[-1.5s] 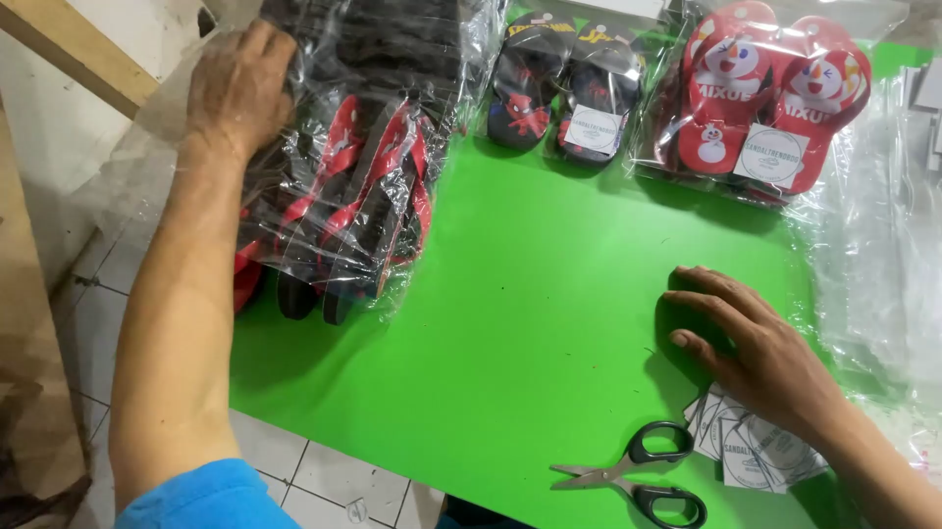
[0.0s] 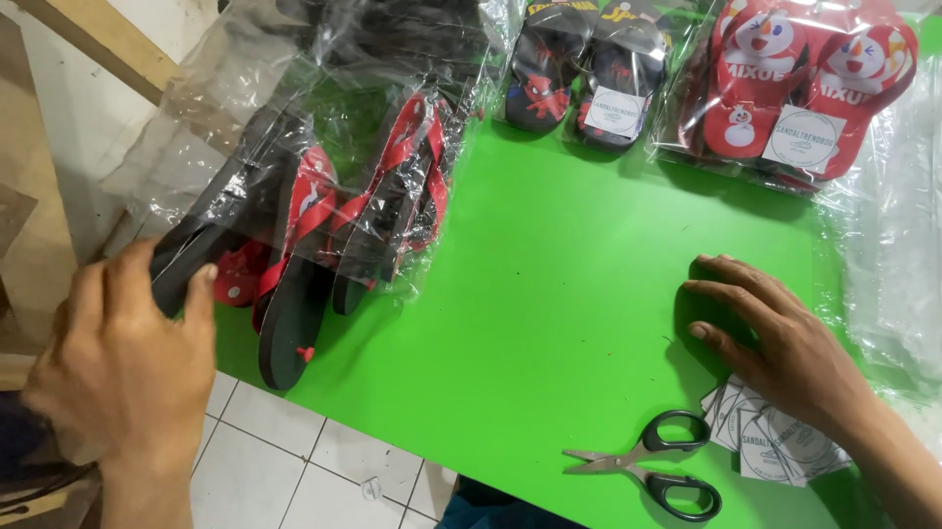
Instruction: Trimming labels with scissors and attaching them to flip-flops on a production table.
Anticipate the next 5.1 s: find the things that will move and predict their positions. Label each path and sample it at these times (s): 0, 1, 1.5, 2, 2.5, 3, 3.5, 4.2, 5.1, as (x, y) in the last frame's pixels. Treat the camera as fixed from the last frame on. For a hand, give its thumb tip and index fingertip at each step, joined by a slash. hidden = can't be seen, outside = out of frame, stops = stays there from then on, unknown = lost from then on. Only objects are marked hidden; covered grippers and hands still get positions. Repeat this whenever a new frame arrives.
black Kuromi flip-flop: (191, 247) (171, 405) (203, 319) (465, 307) (709, 282) (696, 294) (699, 261) (628, 193) (616, 211)
black Kuromi flip-flop: (228, 184) (240, 366) (257, 293) (555, 274) (839, 255) (832, 258) (838, 272) (800, 281) (800, 299)
left hand: (201, 271)/(150, 252) (142, 437)/(124, 392) (163, 348)/(152, 295) (396, 330)/(387, 259) (666, 266)/(659, 217) (604, 284)/(612, 247) (581, 225)/(599, 205) (527, 210)/(542, 212) (537, 197)/(549, 177)
right hand: (702, 334)/(689, 288) (697, 343)/(684, 291) (700, 343)/(685, 295) (777, 317)/(733, 266) (916, 276)/(895, 263) (925, 264)/(899, 258) (933, 271)/(919, 262) outside/(938, 251) (926, 268)/(924, 245)

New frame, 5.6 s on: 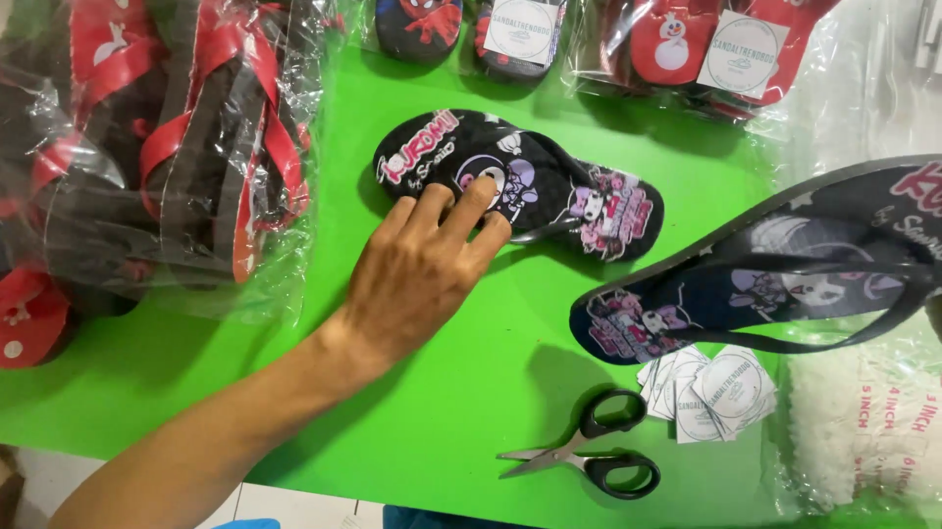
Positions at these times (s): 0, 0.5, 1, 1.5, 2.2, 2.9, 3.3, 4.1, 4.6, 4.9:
black Kuromi flip-flop: (518, 182) (543, 247) (555, 248) (639, 248) (643, 239) stops
black Kuromi flip-flop: (736, 249) (730, 252) (448, 173) (479, 216) (479, 214) (485, 213) (483, 215) (496, 215) stops
black-handled scissors: (580, 451) (580, 451) (580, 451) (580, 451) (587, 451) (632, 370) (597, 344) (571, 333) (580, 321) (581, 334)
left hand: (459, 222)/(488, 220) (495, 228)/(505, 184) (433, 148)/(410, 94) (478, 197)/(443, 131) (477, 198)/(436, 125) (478, 297)/(480, 278) (476, 275)/(472, 313) (499, 283)/(499, 280) (495, 281)/(491, 283) (480, 288)/(496, 278)

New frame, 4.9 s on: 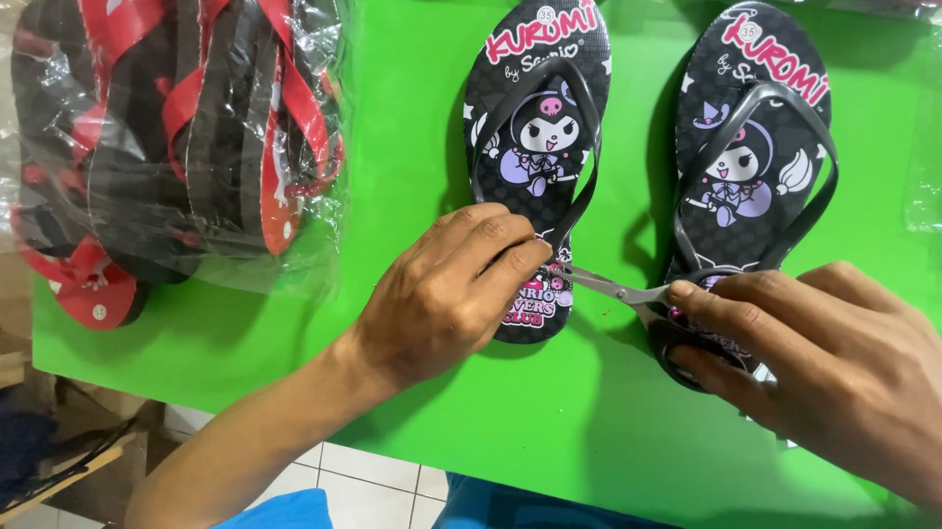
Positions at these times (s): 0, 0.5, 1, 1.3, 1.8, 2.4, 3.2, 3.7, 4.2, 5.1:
black Kuromi flip-flop: (537, 162) (530, 165) (544, 166) (549, 164) (548, 161) (542, 164) (525, 174) (534, 186) (542, 182) (548, 200)
black-handled scissors: (651, 304) (644, 298) (653, 311) (648, 307) (644, 303) (642, 293) (640, 307) (670, 292) (684, 293) (734, 251)
left hand: (524, 253)/(544, 241) (508, 238)/(510, 287) (544, 241)/(546, 258) (559, 244)/(556, 250) (558, 247)/(559, 248) (532, 256)/(529, 260) (452, 284)/(469, 261) (496, 284)/(510, 282) (571, 276)/(553, 201) (645, 188)/(567, 54)
right hand: (677, 358)/(677, 296) (678, 352)/(676, 290) (678, 355)/(682, 297) (672, 350)/(672, 292) (675, 350)/(667, 294) (676, 355)/(667, 293) (670, 352)/(657, 277) (705, 354)/(694, 266) (717, 354)/(708, 264) (750, 319)/(761, 226)

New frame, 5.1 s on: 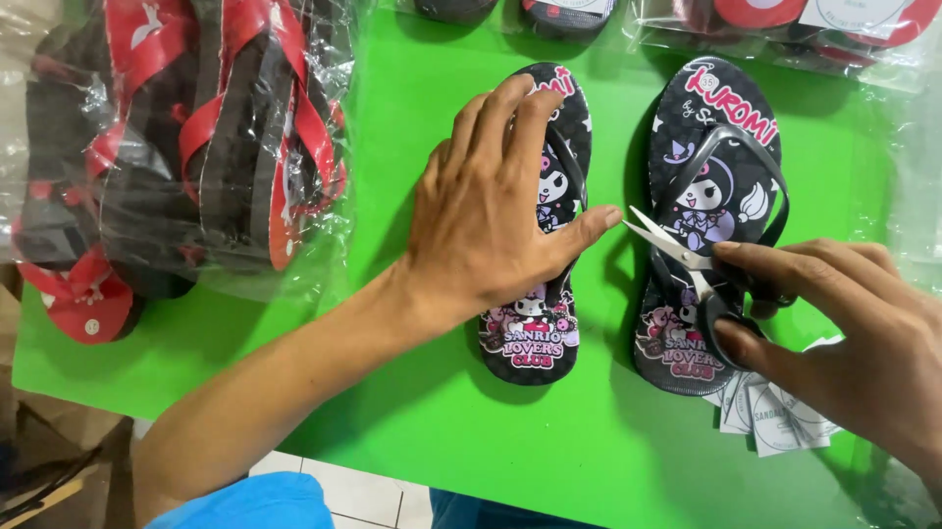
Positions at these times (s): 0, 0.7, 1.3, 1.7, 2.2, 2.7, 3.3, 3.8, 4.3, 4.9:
black Kuromi flip-flop: (536, 223) (534, 217) (544, 189) (528, 234) (512, 243) (520, 239) (510, 241) stops
black-handled scissors: (702, 272) (693, 273) (617, 300) (683, 288) (673, 303) (725, 324) (700, 329) (693, 327) (706, 324) (702, 328)
left hand: (622, 214)/(553, 95) (527, 180)/(558, 123) (509, 170)/(487, 108) (573, 253)/(566, 223) (598, 267)/(589, 285) (583, 255)/(599, 263) (546, 265)/(560, 246) stops
right hand: (719, 334)/(725, 249) (711, 339)/(719, 253) (634, 361)/(647, 290) (687, 341)/(711, 254) (702, 334)/(694, 274) (752, 390)/(751, 292) (741, 380)/(714, 293) (740, 384)/(691, 297) (758, 380)/(716, 301) (748, 393)/(707, 304)

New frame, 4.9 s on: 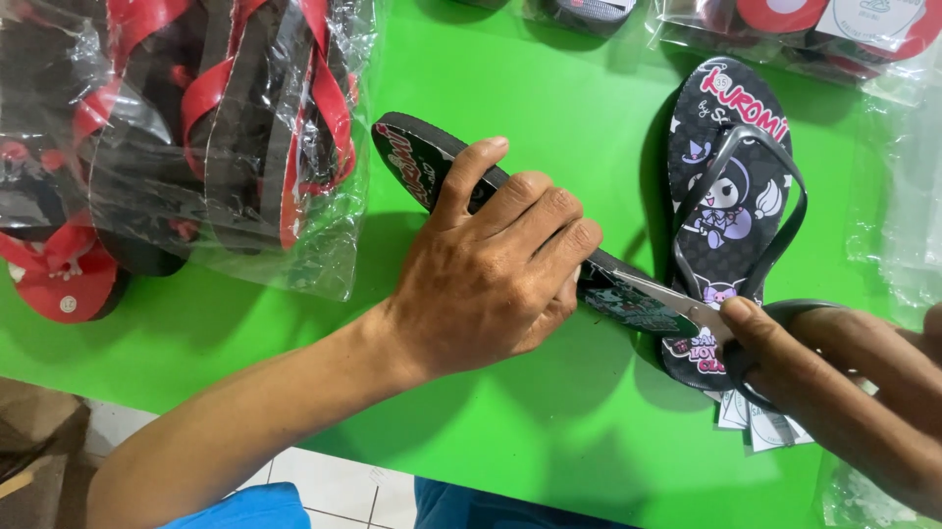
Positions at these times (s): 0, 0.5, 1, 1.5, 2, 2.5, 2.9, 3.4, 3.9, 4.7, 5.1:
black-handled scissors: (718, 323) (714, 322) (712, 321) (709, 320) (717, 324) (712, 319) (712, 319) (713, 319) (717, 320) (725, 321) (737, 357)
right hand: (759, 388)/(728, 299) (765, 384)/(717, 297) (766, 390)/(717, 292) (750, 370)/(721, 284) (750, 383)/(730, 300) (758, 372)/(730, 287) (755, 372)/(730, 277) (761, 381)/(727, 281) (771, 379)/(733, 283) (741, 379)/(741, 294) (729, 420)/(749, 332)

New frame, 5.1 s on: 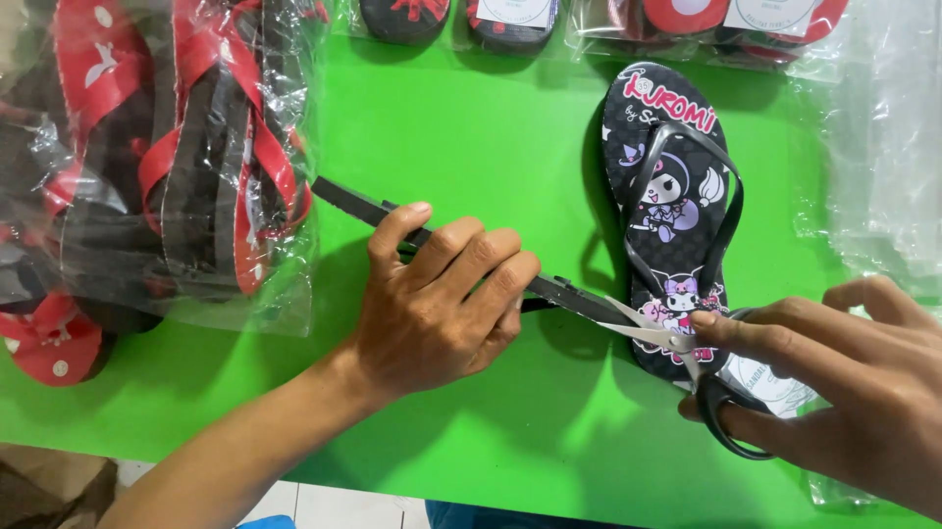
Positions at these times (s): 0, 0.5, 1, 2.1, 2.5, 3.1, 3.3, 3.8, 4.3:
black Kuromi flip-flop: (478, 257) (498, 270) (498, 268) stops
black-handled scissors: (689, 350) (679, 357) (675, 354) (666, 355) (663, 349) (657, 344) stops
right hand: (692, 412)/(693, 324) (696, 405)/(686, 326) (705, 405)/(687, 326) (671, 404)/(667, 330) (663, 393)/(664, 318) (692, 392)/(662, 318) (670, 396)/(657, 315) (689, 383)/(662, 314) (691, 384)/(664, 313)

